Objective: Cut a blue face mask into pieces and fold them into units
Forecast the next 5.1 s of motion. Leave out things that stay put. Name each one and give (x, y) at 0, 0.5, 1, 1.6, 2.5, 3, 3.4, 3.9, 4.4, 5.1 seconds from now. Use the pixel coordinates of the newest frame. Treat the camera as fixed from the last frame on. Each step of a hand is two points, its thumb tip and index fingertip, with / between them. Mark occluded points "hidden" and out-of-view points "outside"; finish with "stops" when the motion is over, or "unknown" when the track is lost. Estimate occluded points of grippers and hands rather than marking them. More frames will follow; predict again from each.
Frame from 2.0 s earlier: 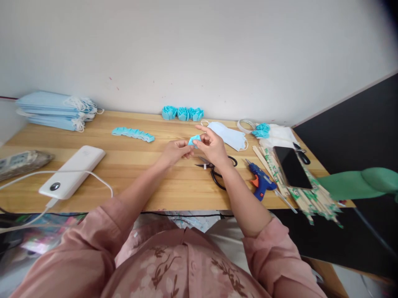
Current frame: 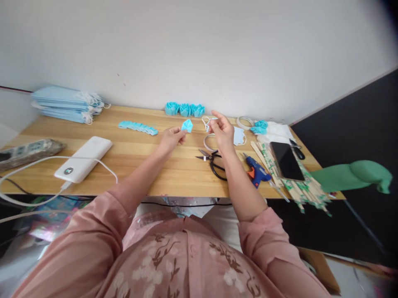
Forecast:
small folded blue mask piece: (187, 126) (188, 126) (189, 127) (191, 127) (200, 132) (196, 127) stops
small white piece of tape: (205, 158) (205, 158) (207, 156) (209, 154) hidden hidden (201, 141) (195, 133) hidden hidden
left hand: (188, 131)/(183, 137) (187, 131)/(184, 137) (189, 132)/(185, 137) (190, 133)/(186, 139) (198, 137)/(193, 140) (196, 133)/(192, 139) stops
right hand: (211, 118)/(211, 111) (208, 158)/(206, 157) (208, 159)/(207, 162) (213, 154)/(210, 155) (199, 149)/(196, 145) (193, 142)/(195, 148) (205, 143)/(206, 148) (198, 133)/(198, 139) stops

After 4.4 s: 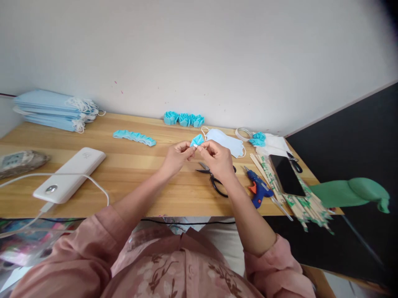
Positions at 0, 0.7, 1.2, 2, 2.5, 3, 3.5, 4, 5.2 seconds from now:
small folded blue mask piece: (198, 142) (197, 141) (198, 140) (192, 136) (197, 139) (197, 142) (198, 146) (191, 140) (190, 138)
small white piece of tape: hidden hidden hidden (193, 143) (198, 144) (196, 147) (198, 152) (192, 146) (192, 142)
left hand: (197, 147)/(193, 154) (198, 147)/(193, 154) (199, 147)/(195, 153) (191, 141)/(191, 150) (197, 144)/(194, 154) (194, 143)/(190, 149) (197, 149)/(193, 153) (190, 144)/(187, 150) (192, 142)/(188, 148)
right hand: (199, 148)/(201, 154) (198, 147)/(203, 153) (199, 147)/(204, 153) (205, 143)/(206, 148) (200, 145)/(202, 148) (200, 146)/(198, 139) (203, 144)/(199, 135) (212, 141)/(208, 137) (200, 151)/(200, 155)

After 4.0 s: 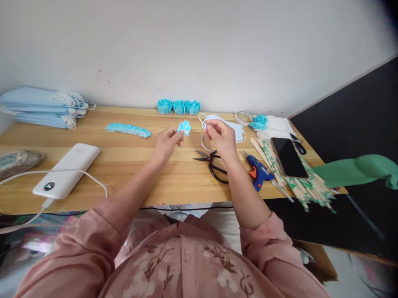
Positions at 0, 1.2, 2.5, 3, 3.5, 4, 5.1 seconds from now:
small folded blue mask piece: (185, 127) (183, 125) (181, 131) (182, 133) (189, 137) (196, 136) (192, 139)
small white piece of tape: (187, 133) (186, 129) (185, 133) (185, 135) (192, 140) (196, 139) hidden
left hand: (184, 131)/(181, 138) (185, 129)/(182, 136) (194, 138)/(188, 128) (194, 140)/(190, 129) (198, 146)/(196, 130) (200, 143)/(200, 135) (194, 141)/(194, 147)
right hand: (207, 126)/(203, 123) (194, 138)/(196, 143) (194, 138)/(193, 137) (195, 139)/(191, 142) (209, 129)/(205, 125) (200, 137)/(206, 117) (201, 140)/(199, 142)

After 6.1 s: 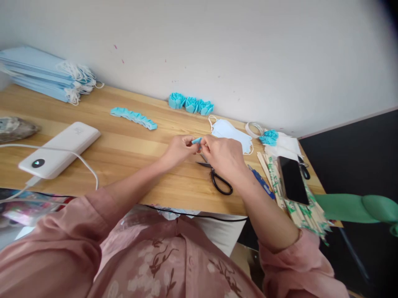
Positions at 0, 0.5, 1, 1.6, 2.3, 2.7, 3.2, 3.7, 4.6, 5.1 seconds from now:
small folded blue mask piece: (197, 142) (193, 131) (198, 133) (198, 132) (202, 135) (200, 136) (205, 141) (201, 132) (197, 136) (195, 139)
left hand: (201, 146)/(197, 151) (196, 133)/(195, 138) (203, 138)/(198, 142) (198, 134)/(191, 138) (202, 138)/(195, 142) (199, 138)/(193, 143) (204, 143)/(196, 148) (199, 136)/(193, 142) (201, 136)/(196, 137) (196, 130)/(192, 140)
right hand: (205, 144)/(205, 147) (223, 127)/(217, 119) (201, 132)/(201, 136) (198, 139)/(199, 126) (204, 137)/(207, 125) (208, 133)/(207, 123) (210, 132)/(208, 124) (207, 133)/(206, 123) (201, 139)/(203, 126) (201, 139)/(202, 128)

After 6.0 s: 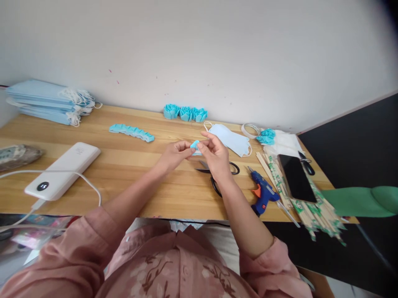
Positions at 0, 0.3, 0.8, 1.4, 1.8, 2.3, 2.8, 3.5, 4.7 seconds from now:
left hand: (198, 149)/(192, 153) (199, 152)/(192, 154) (195, 147)/(189, 152) (194, 145)/(189, 150) (194, 147)/(190, 151) (193, 143)/(189, 148) (193, 142)/(188, 146) (194, 144)/(191, 147) (195, 145)/(193, 148)
right hand: (198, 143)/(200, 133) (203, 141)/(202, 134) (204, 139)/(201, 133) (199, 145)/(201, 133) (197, 148)/(198, 134) (198, 145)/(201, 131) (198, 148)/(199, 131) (198, 146)/(195, 148) (199, 146)/(194, 149)

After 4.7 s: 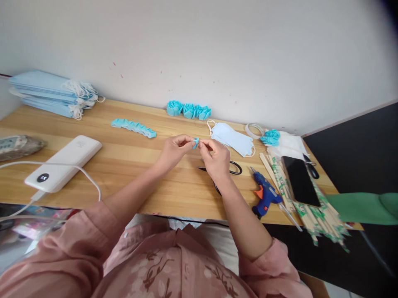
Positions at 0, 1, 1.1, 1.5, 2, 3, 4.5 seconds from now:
right hand: (202, 144)/(197, 146) (197, 148)/(199, 134) (197, 147)/(199, 134) (201, 143)/(203, 132) (200, 144)/(196, 144) (201, 145)/(197, 147) (201, 145)/(197, 148)

